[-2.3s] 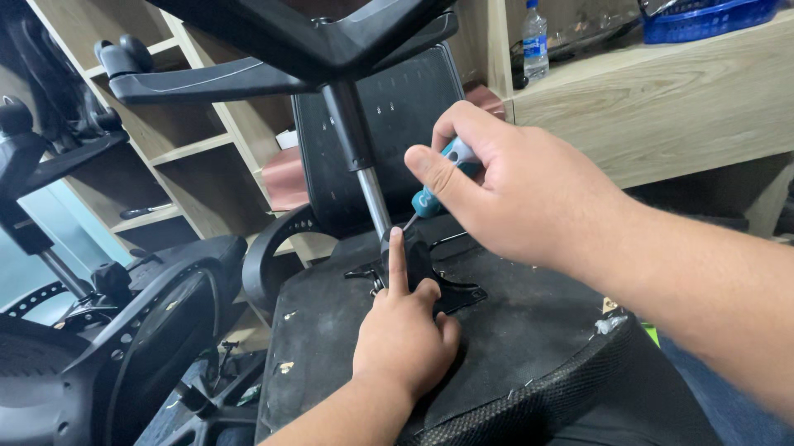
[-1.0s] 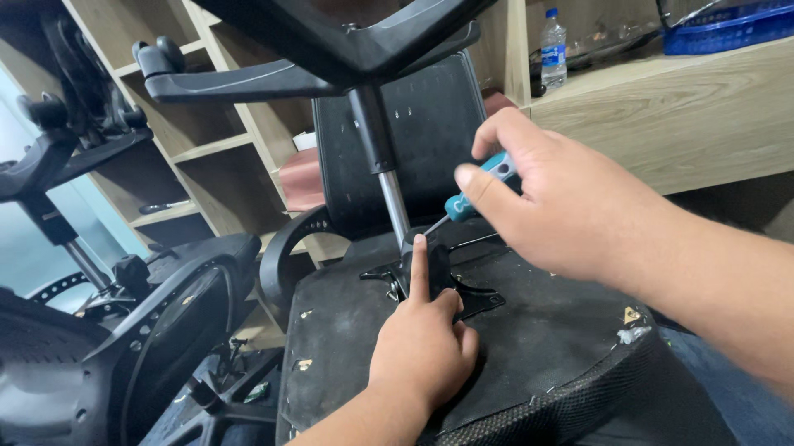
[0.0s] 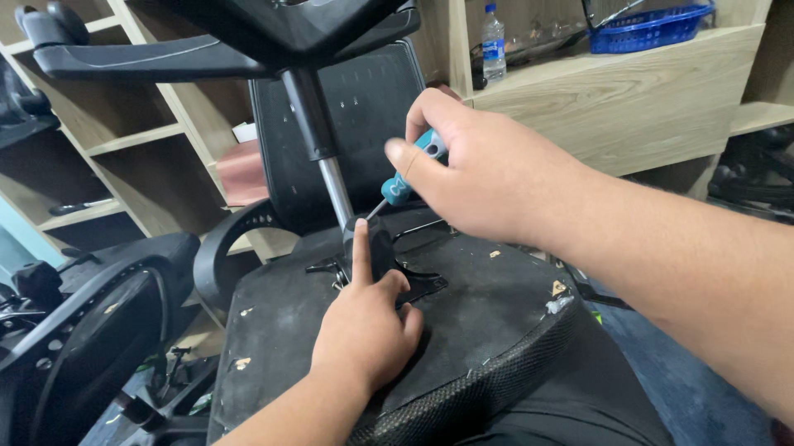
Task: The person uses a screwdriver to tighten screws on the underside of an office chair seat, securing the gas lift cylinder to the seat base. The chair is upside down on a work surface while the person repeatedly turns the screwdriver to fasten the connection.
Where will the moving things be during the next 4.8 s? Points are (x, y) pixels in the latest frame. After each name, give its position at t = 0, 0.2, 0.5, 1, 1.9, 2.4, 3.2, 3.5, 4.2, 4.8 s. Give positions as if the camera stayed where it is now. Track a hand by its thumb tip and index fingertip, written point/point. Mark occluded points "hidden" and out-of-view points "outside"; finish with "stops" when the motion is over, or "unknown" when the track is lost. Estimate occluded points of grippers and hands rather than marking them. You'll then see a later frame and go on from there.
left hand: (407, 315)/(405, 292) (408, 314)/(406, 291) (412, 317)/(406, 290) (411, 317)/(407, 292) (416, 313)/(412, 286) (419, 310)/(414, 280) (415, 303)/(412, 276) stops
right hand: (406, 158)/(423, 144) (420, 164)/(408, 136) (405, 162)/(417, 146) (413, 155)/(418, 144) (412, 150)/(422, 144) (412, 140)/(420, 136) (410, 148)/(417, 137) (431, 153)/(413, 118) (403, 132)/(407, 130) (416, 147)/(420, 135)

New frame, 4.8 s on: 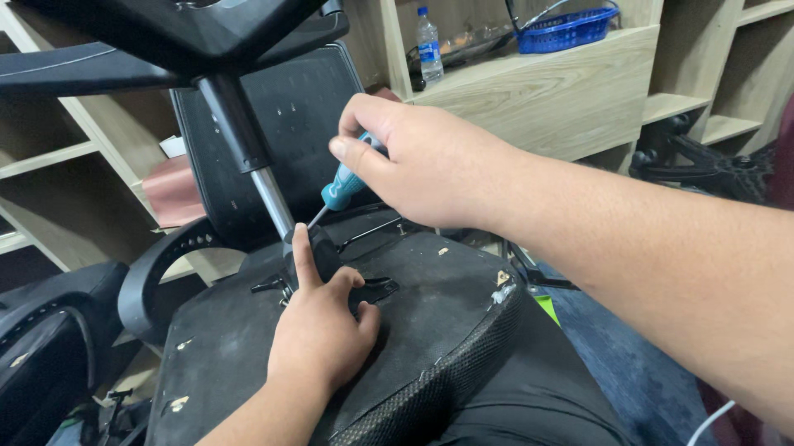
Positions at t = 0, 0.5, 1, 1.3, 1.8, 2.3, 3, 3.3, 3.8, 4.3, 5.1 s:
teal and gray screwdriver: (342, 188) (340, 188) (341, 190) (337, 182) (330, 188) (334, 187) (335, 186) (342, 194) (334, 183) (329, 179) (339, 180)
right hand: (339, 154)/(345, 142) (341, 158)/(346, 145) (336, 152)/(350, 150) (333, 179)/(326, 125) (336, 167)/(342, 137) (332, 156)/(343, 138) (347, 184)/(337, 138) (359, 167)/(358, 145) (347, 182)/(332, 130) (345, 182)/(337, 135) (355, 167)/(347, 130)

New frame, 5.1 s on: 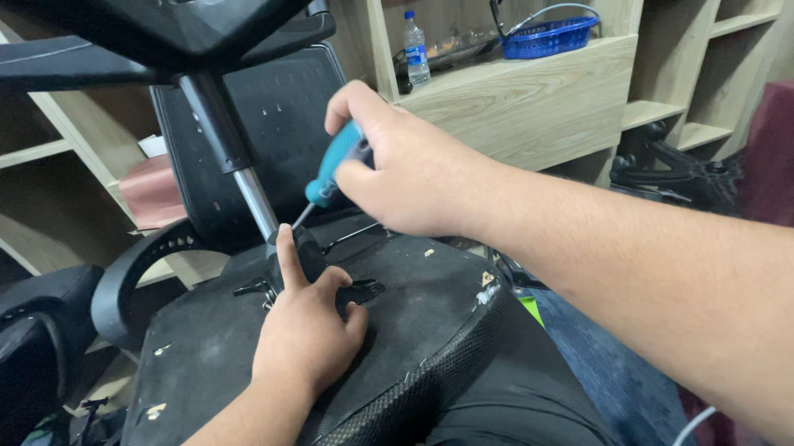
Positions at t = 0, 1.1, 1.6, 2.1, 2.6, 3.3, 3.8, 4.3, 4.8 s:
right hand: (344, 166)/(336, 129) (330, 161)/(341, 152) (328, 155)/(326, 146) (341, 169)/(330, 133) (332, 167)/(326, 123) (337, 163)/(334, 142) (326, 155)/(307, 115) (332, 170)/(310, 124) (332, 176)/(308, 119)

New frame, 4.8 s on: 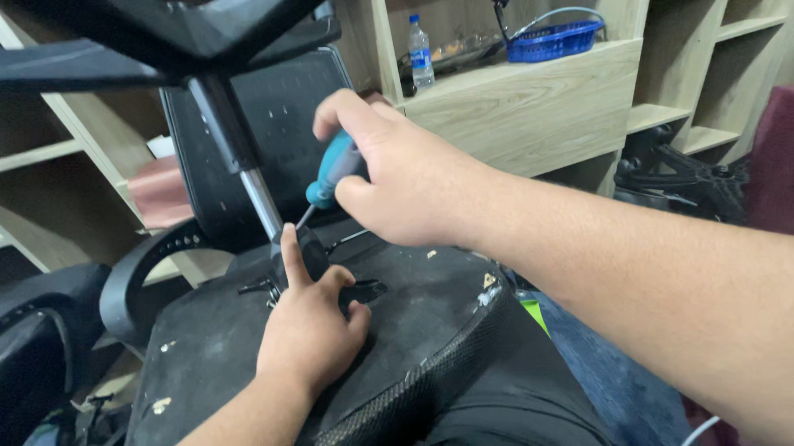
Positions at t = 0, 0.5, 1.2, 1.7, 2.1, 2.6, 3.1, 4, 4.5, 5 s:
teal and gray screwdriver: (326, 183) (330, 186) (330, 194) (332, 194) (328, 196) (332, 195) (332, 196) (335, 197) (335, 190) (316, 201)
right hand: (337, 181)/(313, 125) (343, 175)/(325, 131) (331, 165)/(342, 147) (324, 160)/(332, 145) (326, 162)/(327, 150) (318, 152)/(314, 149) (337, 174)/(334, 153) (335, 152)/(359, 164) (323, 150)/(341, 140) (314, 178)/(325, 145)

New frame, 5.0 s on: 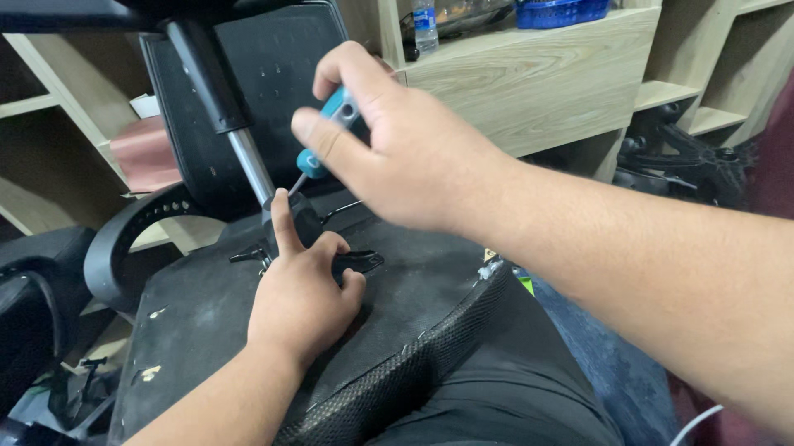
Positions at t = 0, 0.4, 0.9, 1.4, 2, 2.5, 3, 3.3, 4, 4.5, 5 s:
teal and gray screwdriver: (314, 159) (326, 154) (326, 155) (329, 159) (330, 158) (329, 158) (327, 151) (326, 161) (335, 158) (330, 168) (328, 156)
left hand: (350, 279)/(344, 251) (350, 281)/(344, 252) (348, 280)/(343, 251) (339, 272)/(334, 256) stops
right hand: (312, 131)/(324, 94) (347, 143)/(337, 104) (325, 118)/(332, 109) (330, 121)/(336, 112) (338, 131)/(342, 109) (348, 134)/(334, 113) (349, 151)/(310, 96) (338, 126)/(332, 127) (339, 135)/(327, 59) (320, 133)/(324, 127) (334, 141)/(329, 106)

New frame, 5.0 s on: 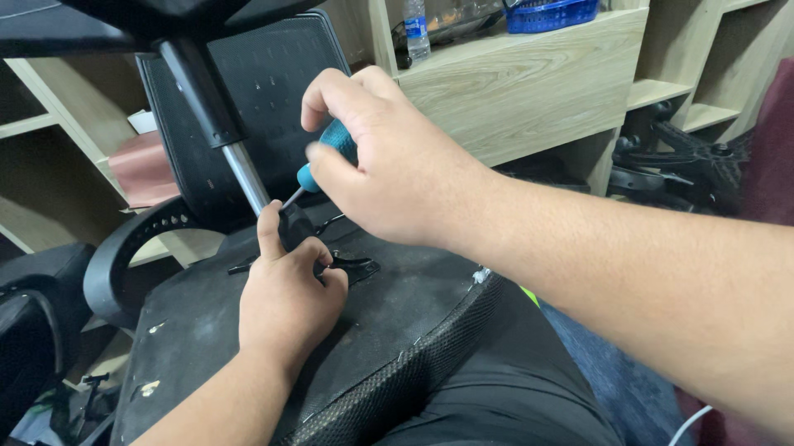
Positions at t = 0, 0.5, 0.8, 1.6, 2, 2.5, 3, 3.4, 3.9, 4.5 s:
right hand: (319, 157)/(313, 124) (312, 135)/(308, 139) (337, 153)/(304, 140) (329, 131)/(350, 136) (313, 139)/(330, 128) (326, 146)/(323, 134) (328, 148)/(308, 103) (323, 140)/(322, 123) (317, 140)/(308, 116) (315, 144)/(302, 96)

